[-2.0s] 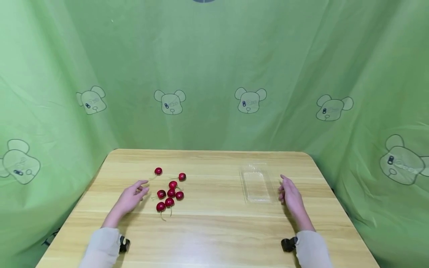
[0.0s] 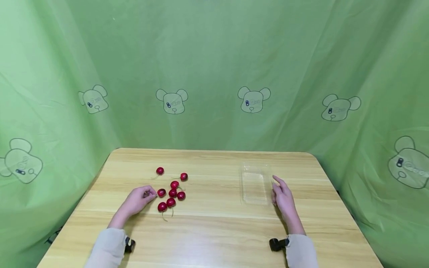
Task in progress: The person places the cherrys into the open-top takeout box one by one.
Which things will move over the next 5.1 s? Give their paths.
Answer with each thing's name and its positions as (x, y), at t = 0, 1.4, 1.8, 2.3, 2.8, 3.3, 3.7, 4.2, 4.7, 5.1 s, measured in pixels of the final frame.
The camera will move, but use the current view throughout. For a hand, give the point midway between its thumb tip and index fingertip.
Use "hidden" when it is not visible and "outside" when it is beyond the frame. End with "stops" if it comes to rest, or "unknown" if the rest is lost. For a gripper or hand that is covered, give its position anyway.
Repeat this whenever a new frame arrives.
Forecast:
red cherry: (162, 193) (162, 186) (165, 182) (173, 177) (184, 177) (202, 174) (214, 172) (227, 172) (234, 172) (239, 172)
left hand: (168, 195) (168, 188) (171, 184) (179, 180) (193, 177) (207, 175) (219, 174) (232, 173) (239, 173) (244, 173)

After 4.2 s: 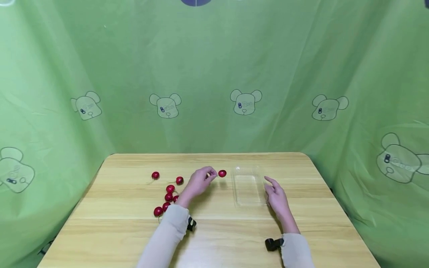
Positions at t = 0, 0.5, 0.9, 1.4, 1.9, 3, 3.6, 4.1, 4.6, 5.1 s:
red cherry: (222, 173) (229, 173) (234, 174) (236, 171) (236, 170) (237, 172) (237, 173) stops
left hand: (227, 175) (234, 174) (239, 174) (241, 172) (242, 169) (244, 168) (244, 168) (244, 168) (243, 168) (237, 165)

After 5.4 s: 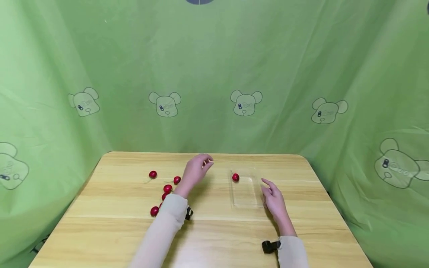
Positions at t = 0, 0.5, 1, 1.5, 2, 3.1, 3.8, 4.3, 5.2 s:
left hand: (223, 161) (196, 159) (166, 166) (157, 175) (157, 181) (160, 183) (172, 180) (177, 181) (178, 179)

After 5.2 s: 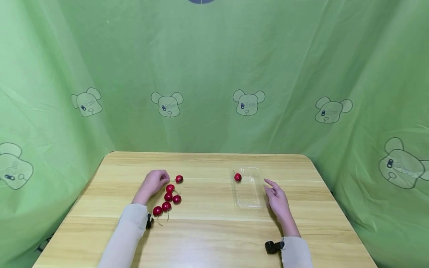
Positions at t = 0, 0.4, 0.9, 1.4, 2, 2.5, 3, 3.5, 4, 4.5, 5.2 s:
red cherry: (179, 179) (178, 173) (184, 169) (193, 169) (203, 170) (212, 176) (226, 178) (230, 181) stops
clear plastic takeout box: (249, 188) (249, 188) (249, 188) (249, 188) (249, 188) (245, 189) (242, 189) stops
left hand: (180, 179) (180, 176) (188, 173) (199, 172) (209, 172) (219, 171) (231, 173) (236, 175) stops
right hand: (275, 182) (274, 182) (274, 181) (274, 181) (273, 182) (271, 181) (269, 182) stops

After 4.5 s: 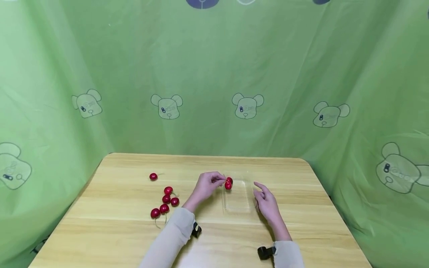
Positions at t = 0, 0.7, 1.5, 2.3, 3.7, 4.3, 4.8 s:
left hand: (235, 180) (235, 179) (233, 179) (211, 168) (176, 171) (174, 175) (174, 174)

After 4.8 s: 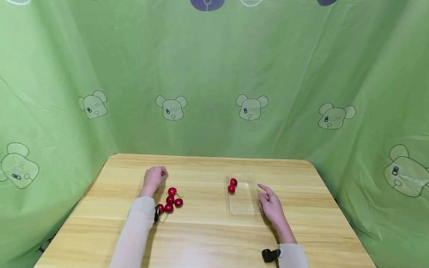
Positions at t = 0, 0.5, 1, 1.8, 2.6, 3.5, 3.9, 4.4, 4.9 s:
red cherry: hidden (169, 172) (175, 174) (172, 181) (184, 180) (197, 183) (203, 184) (213, 187) (223, 189)
left hand: (178, 175) (180, 169) (184, 167) (190, 169) (200, 170) (207, 175) (212, 176) (222, 180) (231, 181)

